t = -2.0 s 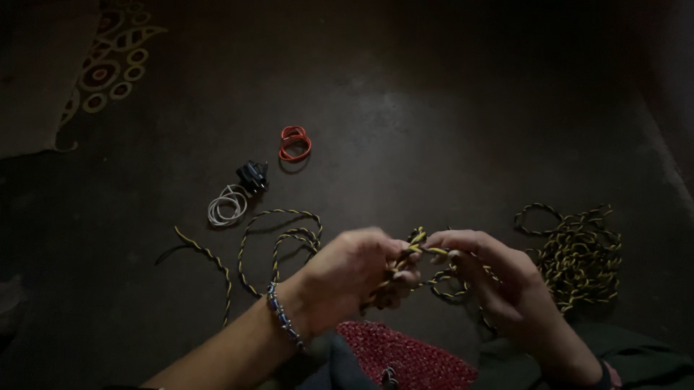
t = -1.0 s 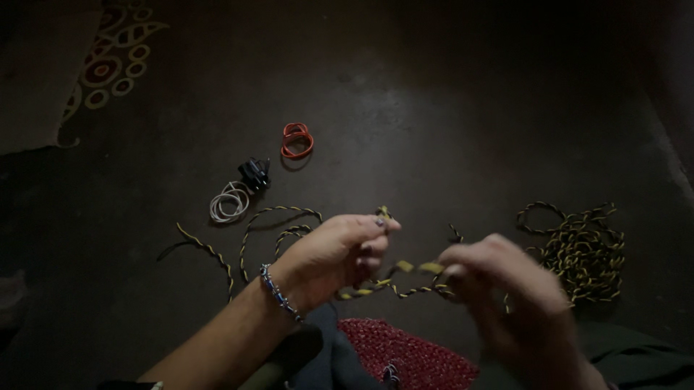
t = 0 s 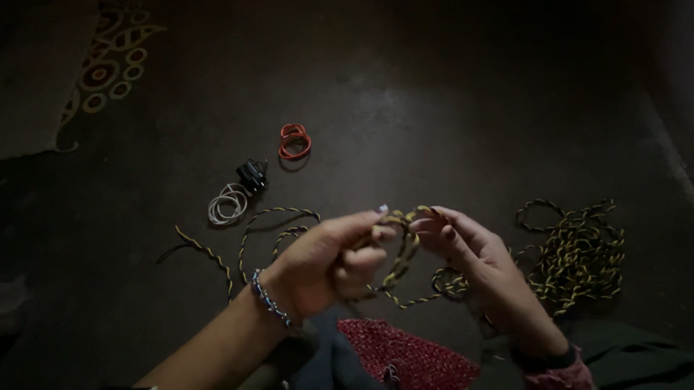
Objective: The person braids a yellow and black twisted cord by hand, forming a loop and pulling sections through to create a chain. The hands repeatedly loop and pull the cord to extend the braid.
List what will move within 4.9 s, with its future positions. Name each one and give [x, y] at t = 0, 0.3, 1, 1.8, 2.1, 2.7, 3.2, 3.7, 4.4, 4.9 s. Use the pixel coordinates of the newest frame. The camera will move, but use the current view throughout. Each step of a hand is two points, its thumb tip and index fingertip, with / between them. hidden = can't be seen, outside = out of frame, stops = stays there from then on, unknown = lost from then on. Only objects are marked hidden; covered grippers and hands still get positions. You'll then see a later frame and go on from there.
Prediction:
yellow and black twisted cord: [399, 247] [399, 238] [405, 222] [408, 240] [400, 266] [420, 248] [407, 257] [392, 252] [392, 237] [383, 235]
left hand: [374, 213]/[377, 239] [361, 198]/[359, 228] [364, 191]/[363, 226] [390, 220]/[389, 252] [391, 224]/[388, 256] [411, 229]/[416, 265] [405, 216]/[406, 256] [387, 191]/[385, 246] [382, 191]/[381, 234] [372, 183]/[367, 244]
right hand: [444, 232]/[421, 212] [416, 241]/[392, 241] [454, 226]/[443, 261] [426, 240]/[410, 257] [404, 243]/[387, 240] [440, 211]/[434, 254] [417, 212]/[399, 249] [397, 197]/[395, 244] [408, 199]/[406, 248] [401, 202]/[399, 255]

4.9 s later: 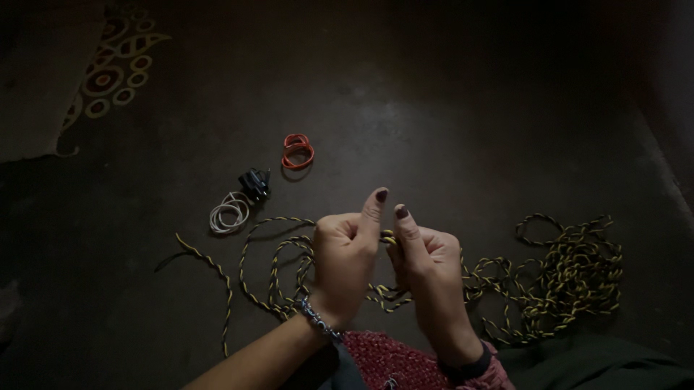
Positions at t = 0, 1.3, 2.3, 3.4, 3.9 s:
yellow and black twisted cord: [388, 247] [394, 250] [398, 265] [399, 281] [404, 259]
left hand: [378, 195]/[372, 256] [378, 216]/[363, 258] [396, 222]/[389, 268] [403, 211]/[410, 241] [386, 200]/[371, 262]
right hand: [406, 214]/[404, 267] [417, 218]/[412, 271] [415, 222]/[406, 269] [423, 233]/[416, 272] [438, 241]/[401, 269]

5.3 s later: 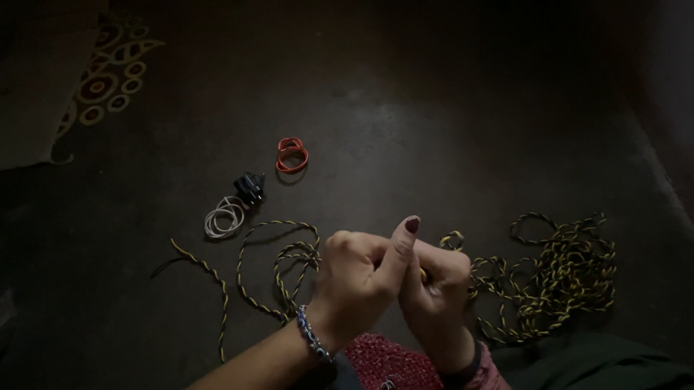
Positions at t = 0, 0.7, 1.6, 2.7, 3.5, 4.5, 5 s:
yellow and black twisted cord: [418, 273] [399, 257] [392, 253] [363, 253] [369, 273] [362, 248] [356, 244]
left hand: [413, 225]/[400, 273] [374, 200]/[373, 266] [355, 195]/[345, 263] [345, 209]/[346, 250] [358, 215]/[354, 256] [326, 199]/[305, 242] [318, 193]/[300, 241]
right hand: [400, 240]/[391, 262] [376, 276]/[390, 266] [400, 270]/[434, 202] [481, 267]/[466, 248] [415, 300]/[406, 309] [427, 300]/[417, 290] [470, 314]/[446, 300]

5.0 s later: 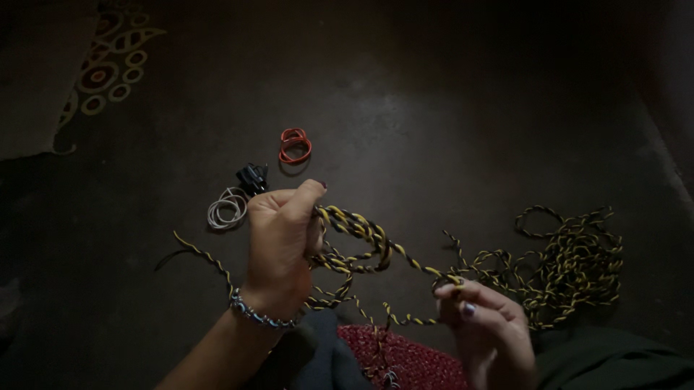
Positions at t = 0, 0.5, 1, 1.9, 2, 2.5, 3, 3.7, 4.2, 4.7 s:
yellow and black twisted cord: [356, 234] [357, 239] [362, 249] [387, 253] [388, 256] [385, 239] [417, 217] [410, 228] [423, 255] [421, 250]
left hand: [316, 182]/[299, 230] [321, 179]/[306, 227] [342, 194]/[327, 247] [378, 196]/[373, 246] [373, 195]/[367, 252] [353, 191]/[330, 241] [378, 205]/[385, 251] [370, 203]/[358, 253] [389, 212]/[379, 264] [379, 201]/[380, 252]
right hand: [471, 304]/[446, 289] [447, 320]/[430, 322] [424, 284]/[413, 269] [382, 272]/[377, 252] [385, 268]/[383, 266] [430, 230]/[420, 274] [474, 205]/[467, 242] [490, 201]/[461, 222] [534, 165]/[496, 191] [471, 226]/[420, 257]

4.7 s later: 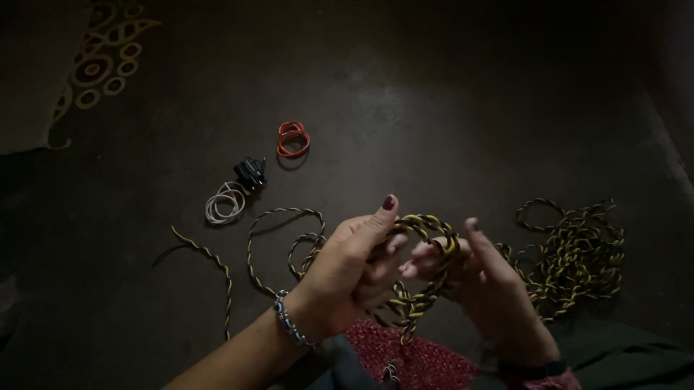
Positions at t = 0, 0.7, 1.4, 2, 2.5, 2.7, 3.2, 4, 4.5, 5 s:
yellow and black twisted cord: [425, 249] [406, 243] [403, 261] [413, 266] [409, 271] [405, 295] [415, 270] [392, 258] [390, 261] [375, 246]
left hand: [384, 200]/[385, 251] [334, 171]/[349, 247] [398, 204]/[380, 263] [404, 219]/[382, 272] [408, 220]/[391, 275] [419, 229]/[389, 290] [394, 220]/[391, 273] [360, 212]/[340, 245] [365, 208]/[344, 245] [341, 201]/[327, 235]
right hand: [476, 225]/[423, 256] [480, 245]/[454, 275] [448, 236]/[447, 275] [453, 232]/[450, 275] [445, 237]/[443, 289] [416, 252]/[409, 295] [466, 228]/[407, 258] [457, 246]/[403, 247] [487, 245]/[464, 236] [455, 273]/[442, 265]

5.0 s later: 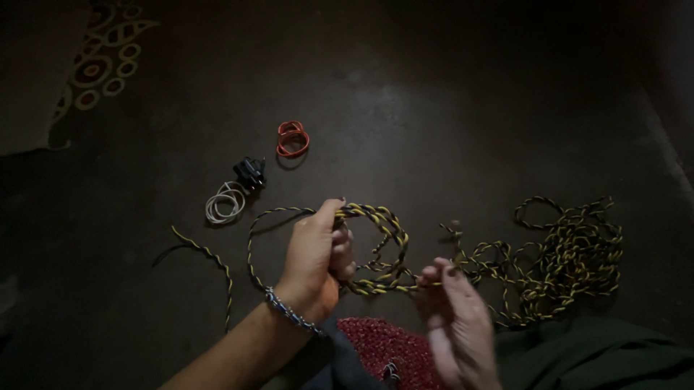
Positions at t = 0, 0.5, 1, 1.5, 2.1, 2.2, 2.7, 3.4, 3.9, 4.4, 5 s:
yellow and black twisted cord: [373, 247] [390, 266] [397, 280] [416, 284] [419, 257] [417, 250] [424, 250] [424, 254] [422, 261] [431, 262] [427, 285]
left hand: [339, 202]/[325, 236] [378, 206]/[361, 258] [422, 236]/[405, 281] [421, 239]/[412, 283] [402, 213]/[391, 260] [398, 211]/[382, 255] [399, 218]/[392, 260] [415, 253]/[432, 255] [396, 267]/[397, 260] [412, 265]/[440, 254] [391, 268]/[395, 249]
right hand: [453, 273]/[440, 265] [430, 266]/[415, 246] [430, 274]/[423, 260] [447, 257]/[418, 290] [465, 224]/[430, 263] [455, 233]/[429, 264] [436, 239]/[431, 262] [450, 239]/[426, 257] [437, 249]/[426, 269] [472, 237]/[446, 258] [434, 271]/[423, 282]

